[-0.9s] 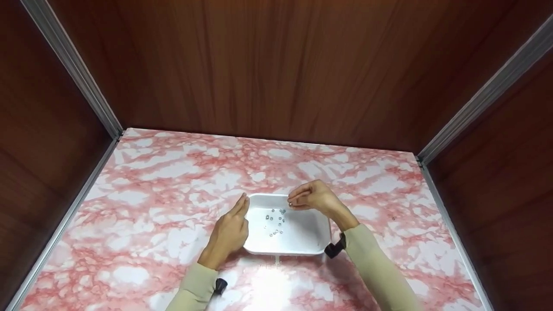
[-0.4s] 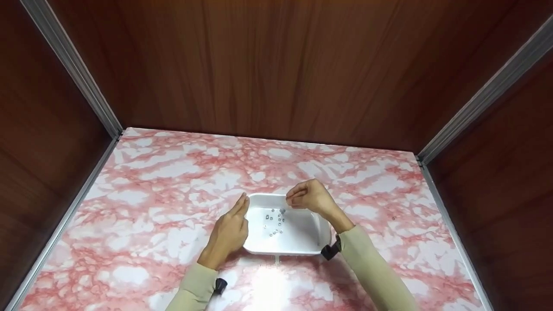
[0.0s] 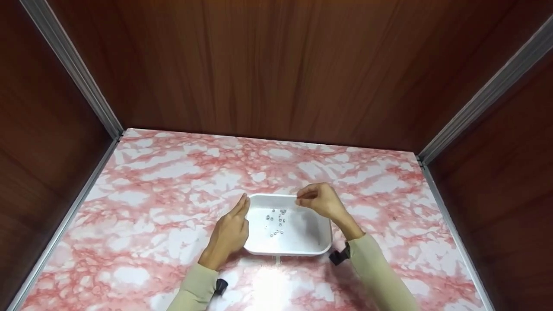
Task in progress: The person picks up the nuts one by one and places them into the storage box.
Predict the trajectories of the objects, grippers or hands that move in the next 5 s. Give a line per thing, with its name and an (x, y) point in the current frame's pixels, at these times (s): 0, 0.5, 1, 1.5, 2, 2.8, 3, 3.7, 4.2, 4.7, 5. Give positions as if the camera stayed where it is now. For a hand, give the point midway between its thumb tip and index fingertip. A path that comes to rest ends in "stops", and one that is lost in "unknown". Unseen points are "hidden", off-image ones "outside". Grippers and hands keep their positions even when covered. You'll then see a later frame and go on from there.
small metal nut: (395, 219) (395, 219) hidden hidden hidden hidden hidden (363, 208) (344, 201) (328, 197) (316, 198)
right hand: (302, 196) (355, 197) (393, 218) (403, 225) (402, 219) (398, 218) (397, 218) (366, 203) (351, 197) (334, 192) (323, 191)

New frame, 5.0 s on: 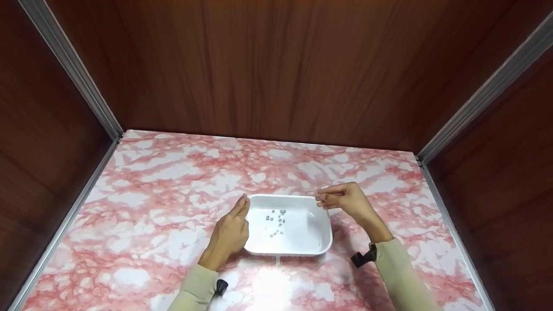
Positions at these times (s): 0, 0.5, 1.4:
small metal nut: (316, 198) (298, 199) (274, 228)
right hand: (323, 191) (304, 193) unknown

